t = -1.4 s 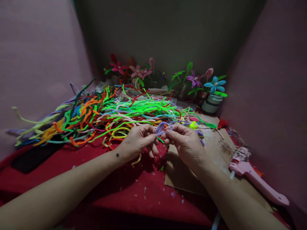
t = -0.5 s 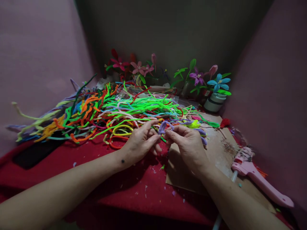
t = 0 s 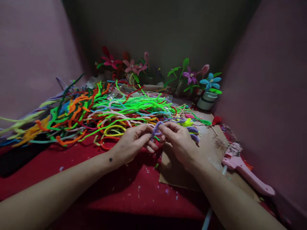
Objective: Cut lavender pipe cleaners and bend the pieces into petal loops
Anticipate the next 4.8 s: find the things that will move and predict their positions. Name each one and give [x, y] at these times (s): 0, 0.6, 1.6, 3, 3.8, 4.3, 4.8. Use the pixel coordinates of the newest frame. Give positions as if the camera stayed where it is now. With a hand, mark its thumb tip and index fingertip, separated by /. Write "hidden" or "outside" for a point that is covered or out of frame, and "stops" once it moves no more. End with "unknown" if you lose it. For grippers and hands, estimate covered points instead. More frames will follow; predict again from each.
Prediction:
lavender pipe cleaner piece: [156, 128] [160, 134] [158, 133] [159, 130] [155, 132] [151, 136] [152, 135]
left hand: [156, 136]/[159, 135] [155, 143]/[153, 146] [154, 137]/[154, 141] [155, 132]/[152, 137] [156, 135]/[156, 131] [154, 132]/[149, 134] [156, 135]/[153, 139]
right hand: [159, 128]/[158, 132] [162, 127]/[163, 132] [156, 137]/[159, 142] [155, 138]/[154, 138] [154, 138]/[157, 142] [150, 141]/[154, 150] [150, 142]/[154, 150]

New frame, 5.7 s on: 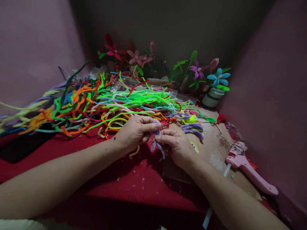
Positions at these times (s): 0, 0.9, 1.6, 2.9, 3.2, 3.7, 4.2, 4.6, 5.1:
lavender pipe cleaner piece: [157, 133] [157, 134] [164, 127] [157, 130] [157, 134] [165, 123] stops
left hand: [162, 125]/[158, 132] [160, 123]/[157, 129] [162, 131]/[158, 134] [160, 130]/[160, 131] [158, 129]/[158, 134] [163, 134]/[160, 139] [166, 137]/[162, 142] [166, 139]/[159, 149] [165, 140]/[161, 145]
right hand: [156, 138]/[160, 145] [155, 138]/[158, 145] [161, 128]/[166, 138] [153, 138]/[155, 142] [153, 140]/[157, 144] [161, 127]/[165, 132] [163, 127]/[167, 133] stops

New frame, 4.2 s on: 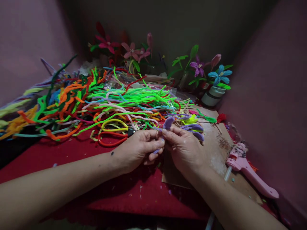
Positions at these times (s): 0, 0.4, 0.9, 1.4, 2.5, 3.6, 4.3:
lavender pipe cleaner piece: [166, 127] [165, 128] [167, 127] [168, 127] [154, 137] [158, 134] [159, 136]
left hand: [166, 142]/[162, 146] [166, 143]/[158, 155] [165, 145]/[161, 150] [165, 142]/[158, 147] [158, 132]/[153, 137] [157, 138]/[153, 141] [149, 137]/[151, 142]
right hand: [162, 131]/[167, 137] [162, 133]/[170, 139] [164, 130]/[170, 138] [165, 129]/[173, 138] [156, 145]/[158, 148] [160, 132]/[162, 144] [154, 135]/[160, 143]

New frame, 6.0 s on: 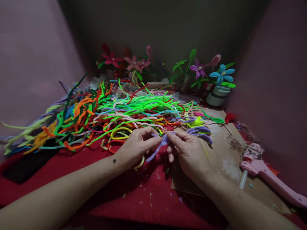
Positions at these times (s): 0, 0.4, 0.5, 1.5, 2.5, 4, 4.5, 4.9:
left hand: [164, 140]/[160, 144] [166, 147]/[160, 154] [165, 148]/[159, 154] [162, 143]/[160, 143] [163, 143]/[161, 150] [163, 144]/[159, 144] [166, 143]/[159, 151] [163, 140]/[159, 146]
right hand: [167, 133]/[166, 141] [168, 136]/[166, 145] [167, 137]/[164, 144] [163, 140]/[165, 147] [164, 141]/[169, 148] [164, 140]/[165, 142] [168, 137]/[167, 149] [165, 134]/[164, 144]

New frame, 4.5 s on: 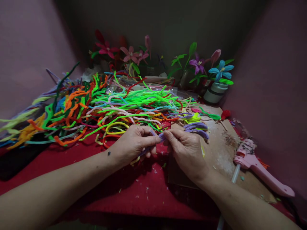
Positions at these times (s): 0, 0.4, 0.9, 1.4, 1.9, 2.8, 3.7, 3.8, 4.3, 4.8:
lavender pipe cleaner piece: [161, 136] [160, 133] [161, 133] [163, 132] stops
left hand: [164, 138]/[156, 146] [161, 134]/[156, 141] [159, 138]/[158, 142] [161, 138]/[158, 141] [161, 139]/[159, 141] [162, 140]/[159, 139] [160, 137]/[157, 141] [160, 138]/[157, 141] [159, 136]/[156, 140] [158, 141]/[156, 147]
right hand: [165, 132]/[165, 144] [164, 128]/[162, 138] [160, 134]/[160, 141] [164, 130]/[164, 136] [161, 134]/[161, 139] [162, 135]/[164, 139] [163, 132]/[164, 140] [163, 132]/[164, 140] [162, 131]/[164, 139] [160, 136]/[163, 145]

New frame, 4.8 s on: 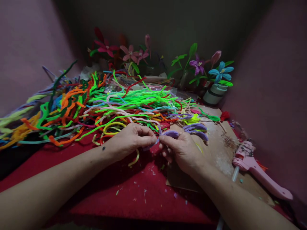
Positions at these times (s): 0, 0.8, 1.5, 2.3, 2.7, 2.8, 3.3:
lavender pipe cleaner piece: [164, 134] [158, 140] [161, 138] [161, 138] stops
left hand: [157, 142]/[155, 148] [149, 149]/[147, 152] [157, 147]/[153, 154] [150, 143]/[146, 148] [148, 132]/[147, 139] [152, 131]/[149, 141] [154, 143]/[149, 148]

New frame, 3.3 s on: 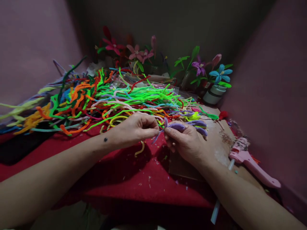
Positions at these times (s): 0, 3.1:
left hand: [159, 132]/[154, 137] [123, 129]/[139, 128]
right hand: [165, 128]/[168, 138] [170, 124]/[169, 127]

